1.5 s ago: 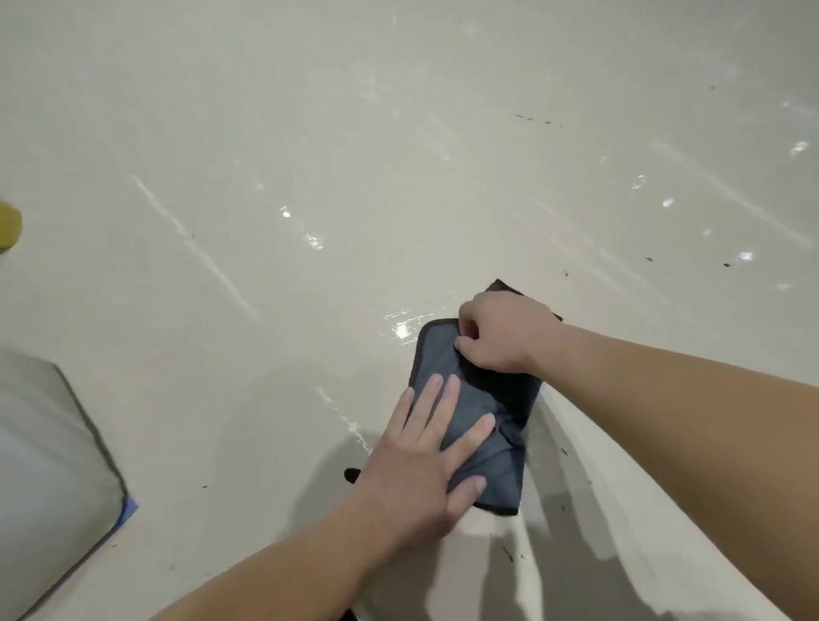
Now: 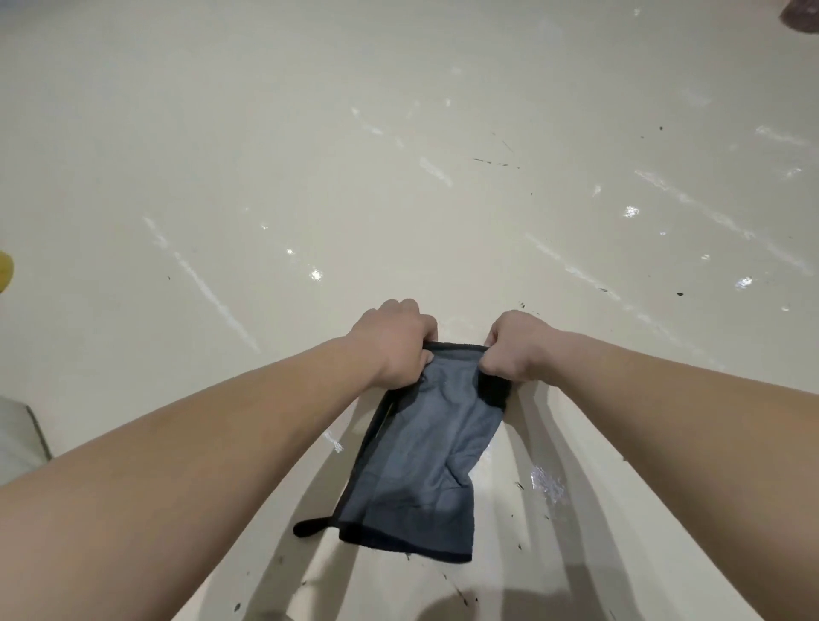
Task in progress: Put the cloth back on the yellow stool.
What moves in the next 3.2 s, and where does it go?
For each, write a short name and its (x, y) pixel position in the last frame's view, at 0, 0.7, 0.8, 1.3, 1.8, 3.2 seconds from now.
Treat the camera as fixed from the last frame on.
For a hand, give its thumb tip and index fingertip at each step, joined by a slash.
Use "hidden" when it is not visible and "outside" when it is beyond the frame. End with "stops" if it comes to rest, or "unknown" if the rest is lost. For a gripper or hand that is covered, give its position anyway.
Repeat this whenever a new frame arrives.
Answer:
dark gray cloth: (425, 451) (352, 260) (359, 323) (394, 456) (394, 467) outside
left hand: (429, 349)/(429, 341) (279, 233)/(285, 235) (290, 312)/(285, 316) (348, 414)/(360, 418) (357, 438)/(364, 412) outside
right hand: (496, 359)/(494, 363) (370, 243)/(367, 235) (389, 311)/(376, 322) (435, 416)/(435, 416) (421, 436)/(426, 415) outside

